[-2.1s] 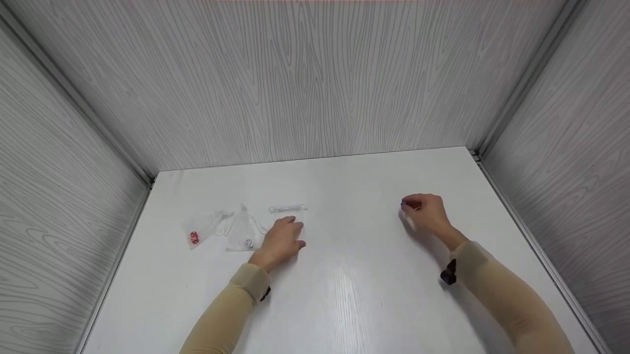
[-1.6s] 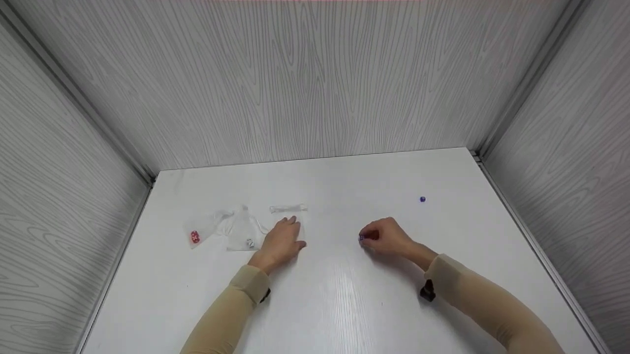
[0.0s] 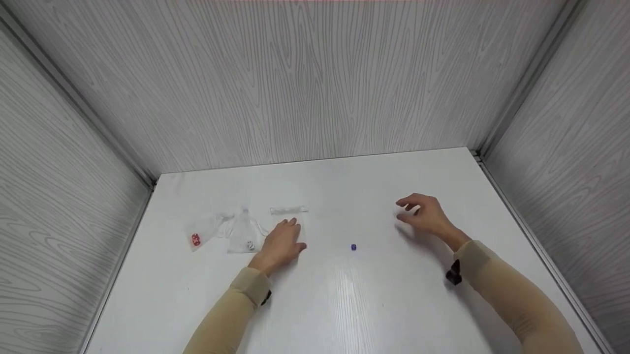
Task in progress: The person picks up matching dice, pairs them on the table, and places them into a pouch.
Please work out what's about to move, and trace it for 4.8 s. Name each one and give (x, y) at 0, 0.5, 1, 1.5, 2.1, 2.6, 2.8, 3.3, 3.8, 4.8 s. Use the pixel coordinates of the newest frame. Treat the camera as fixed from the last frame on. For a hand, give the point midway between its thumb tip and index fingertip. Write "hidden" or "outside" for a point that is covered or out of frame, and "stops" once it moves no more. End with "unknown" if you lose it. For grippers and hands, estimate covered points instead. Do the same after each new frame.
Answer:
small blue die: (423, 200) (423, 200) (422, 199) (415, 203) (371, 227) (357, 246) stops
sheer white drawstring pouch: (288, 221) (288, 221) (288, 221) (288, 221) (288, 221) (288, 221) (288, 221) (288, 223) (287, 228) (312, 223)
left hand: (298, 230) (299, 229) (298, 230) (299, 229) (299, 230) (299, 230) (299, 230) (296, 231) (291, 230) (312, 213)
right hand: (393, 205) (421, 195) (418, 195) (410, 199) (367, 223) (353, 242) (352, 243) (353, 244) (354, 237) (335, 211)

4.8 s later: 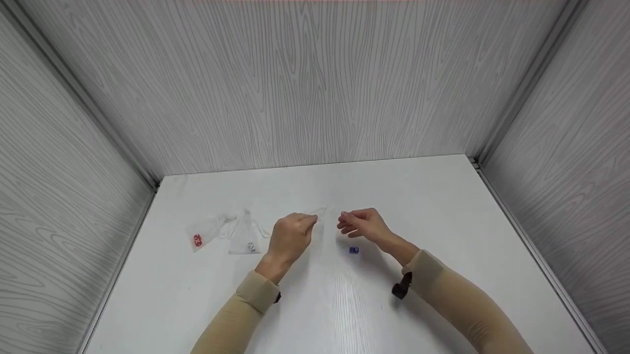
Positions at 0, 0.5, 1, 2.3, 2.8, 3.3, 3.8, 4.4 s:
sheer white drawstring pouch: (313, 224) (326, 221) (332, 219) (336, 225) (333, 225) (335, 224) (331, 226) (328, 223)
right hand: (336, 214) (329, 210) (333, 205) (347, 202) (338, 206) (341, 204) (336, 207) (330, 211)

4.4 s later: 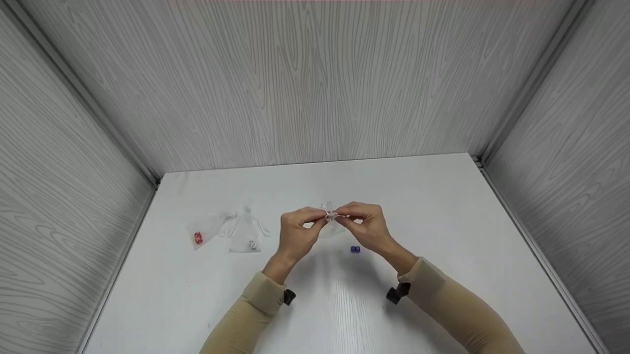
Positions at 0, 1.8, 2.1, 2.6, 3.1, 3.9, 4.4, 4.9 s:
small blue die: (358, 250) (358, 250) (358, 249) (357, 249) (341, 220) (308, 208) (301, 240) (293, 240)
sheer white drawstring pouch: (330, 222) (293, 226) stops
left hand: (326, 211) (278, 211) stops
right hand: (332, 210) (352, 244) (352, 246) (353, 243) (335, 217) (303, 204) (313, 198) (333, 216)

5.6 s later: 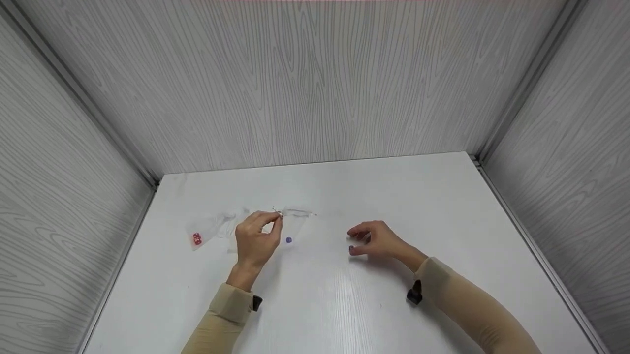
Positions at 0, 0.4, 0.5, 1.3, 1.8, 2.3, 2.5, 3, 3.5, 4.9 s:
small blue die: (351, 249) (351, 249) (350, 249) (346, 240) (325, 212) (306, 210) (306, 211) (300, 238) (303, 239) (333, 240)
small blue die: (288, 240) (288, 239) (288, 240) (289, 240) (293, 241) (294, 242) (295, 241) (296, 240) (299, 241) (328, 243)
sheer white drawstring pouch: (292, 225) (292, 225) (292, 225) (294, 226) (299, 227) (300, 227) (302, 226) (302, 226) (304, 226) (320, 232)
left hand: (277, 212) (277, 212) (277, 212) (279, 212) (285, 214) (288, 213) (289, 213) (290, 212) (291, 211) (304, 215)
right hand: (345, 238) (346, 245) (346, 246) (342, 235) (320, 211) (302, 206) (302, 208) (309, 206) (314, 214) (328, 214)

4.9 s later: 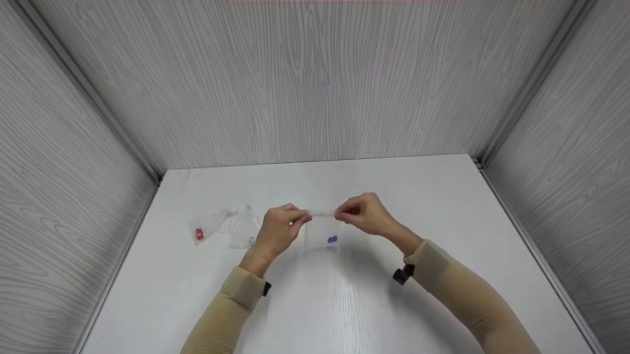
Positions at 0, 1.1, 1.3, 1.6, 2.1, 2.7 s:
small blue die: (335, 238) (336, 239) (328, 237) (310, 243) (309, 247) hidden
small blue die: (330, 240) (331, 240) (323, 238) (305, 242) (304, 247) hidden
sheer white drawstring pouch: (322, 229) (329, 231) (320, 230) (304, 230) (302, 233) hidden
left hand: (307, 213) (288, 212) (280, 211) (270, 210) (277, 220) unknown
right hand: (331, 211) (352, 208) (344, 212) (332, 214) (317, 219) unknown

